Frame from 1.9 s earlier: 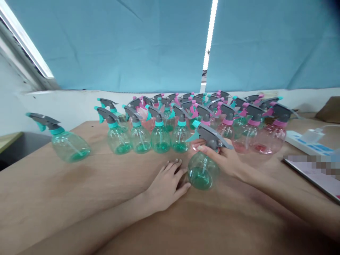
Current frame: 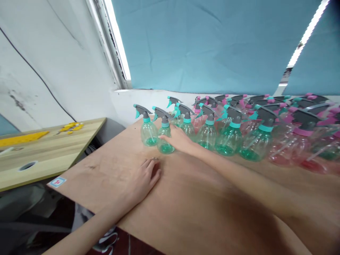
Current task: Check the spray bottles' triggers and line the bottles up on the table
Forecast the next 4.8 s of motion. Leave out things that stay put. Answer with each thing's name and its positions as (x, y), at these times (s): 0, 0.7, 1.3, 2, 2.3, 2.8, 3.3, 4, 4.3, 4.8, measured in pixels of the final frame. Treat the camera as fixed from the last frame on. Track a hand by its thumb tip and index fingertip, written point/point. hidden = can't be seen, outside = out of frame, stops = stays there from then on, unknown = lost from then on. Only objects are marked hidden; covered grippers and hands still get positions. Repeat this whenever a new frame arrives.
green spray bottle with grey and teal trigger: (166, 134) (167, 129) (166, 125) stops
green spray bottle with grey and teal trigger: (187, 127) (187, 127) (187, 127) (186, 129) (186, 132) (207, 161) (283, 187) (322, 177) (325, 166) (326, 167)
left hand: (159, 169)/(161, 165) (159, 170)/(161, 165) (159, 169)/(162, 164) (159, 168)/(162, 163) (159, 168)/(161, 163) (200, 188)/(193, 158) (293, 223)/(274, 169) (332, 213)/(299, 165) (280, 198)/(272, 170) (278, 195)/(272, 170)
right hand: (160, 135)/(165, 125) (163, 131)/(168, 117) (184, 132)/(188, 122) (182, 128)/(193, 114) (181, 131)/(193, 120) (206, 169)/(206, 149) (298, 188)/(280, 165) (325, 152)/(315, 146) (316, 143)/(297, 139) (322, 145)/(299, 150)

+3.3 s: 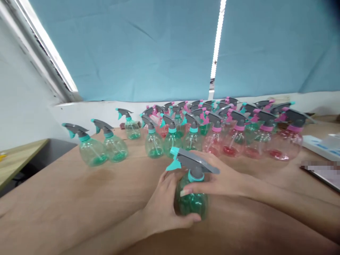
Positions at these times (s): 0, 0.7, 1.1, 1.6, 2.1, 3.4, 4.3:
green spray bottle with grey and teal trigger: (194, 188) (218, 158) (215, 147) (218, 149) (221, 142) (219, 143) (217, 146)
left hand: (200, 219)/(190, 173) (224, 199)/(211, 163) (207, 193)/(203, 169) (206, 190)/(203, 169) (206, 189)/(204, 168) (206, 190)/(203, 173) (205, 191)/(203, 174)
right hand: (183, 193)/(182, 173) (207, 155)/(204, 150) (212, 146)/(204, 143) (216, 146)/(208, 151) (215, 142)/(210, 149) (213, 145)/(203, 140) (214, 146)/(206, 149)

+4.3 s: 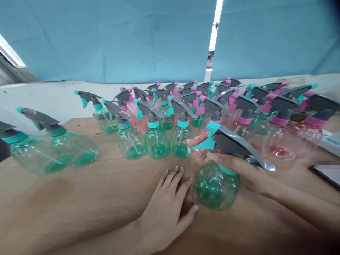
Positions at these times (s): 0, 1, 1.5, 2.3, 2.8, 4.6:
green spray bottle with grey and teal trigger: (219, 176) (222, 177) (222, 176) (222, 178) (223, 178) (229, 179)
right hand: (210, 155)/(198, 158) (210, 153)/(204, 161) (208, 152)/(198, 148) (207, 153)/(203, 155) (207, 154)/(197, 144) (214, 162)/(206, 168)

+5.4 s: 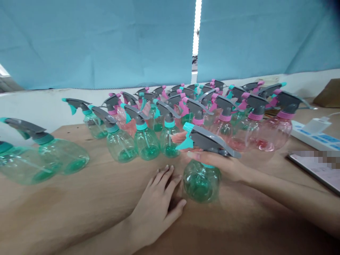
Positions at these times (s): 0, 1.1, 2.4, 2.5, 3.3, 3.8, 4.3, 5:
right hand: (188, 156)/(177, 141) (189, 157)/(182, 152) (196, 160)/(196, 167) (196, 160)/(196, 167) (192, 158)/(202, 162) (192, 159)/(187, 156) (191, 159)/(180, 154) (191, 160)/(186, 161)

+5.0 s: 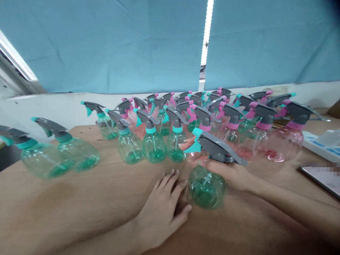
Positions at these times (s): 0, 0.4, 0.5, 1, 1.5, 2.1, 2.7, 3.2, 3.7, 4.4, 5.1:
green spray bottle with grey and teal trigger: (208, 176) (208, 176) (209, 176) (211, 177) (210, 175) (210, 174) (181, 175) (96, 178) (90, 162) (95, 156) (85, 160)
left hand: (187, 208)/(187, 185) (187, 207)/(187, 184) (187, 207)/(188, 183) (187, 206)/(188, 183) (188, 205)/(188, 184) (182, 205)/(183, 184) (147, 216)/(156, 203) outside (110, 230)/(116, 224) (115, 222)/(123, 214) (120, 212)/(126, 203)
right hand: (200, 164)/(195, 164) (200, 164)/(196, 165) (201, 164)/(203, 168) (203, 162)/(203, 164) (199, 159)/(193, 153) (202, 178)/(205, 170) (175, 184)/(197, 179) (72, 192)/(104, 167) (76, 166)/(93, 145) (82, 157)/(96, 137) (89, 166)/(110, 139)

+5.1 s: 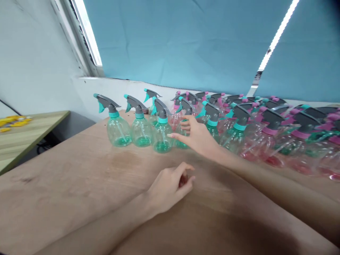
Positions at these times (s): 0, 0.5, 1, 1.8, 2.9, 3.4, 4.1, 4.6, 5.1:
green spray bottle with grey and teal trigger: (184, 125) (184, 125) (184, 125) (185, 127) (209, 158) (292, 195) (310, 185) outside outside
left hand: (192, 179)/(194, 174) (192, 177)/(194, 172) (192, 177)/(194, 173) (191, 174)/(193, 171) (193, 168)/(184, 153) (306, 243)/(275, 179) (308, 227)/(278, 175) (269, 203)/(257, 178) (265, 202)/(256, 178)
right hand: (171, 135)/(181, 118) (153, 127)/(169, 113) (158, 126)/(167, 116) (183, 126)/(195, 119) (207, 167)/(206, 147) outside/(321, 192) (324, 154)/(314, 150) (322, 153)/(312, 151) (335, 149)/(322, 161)

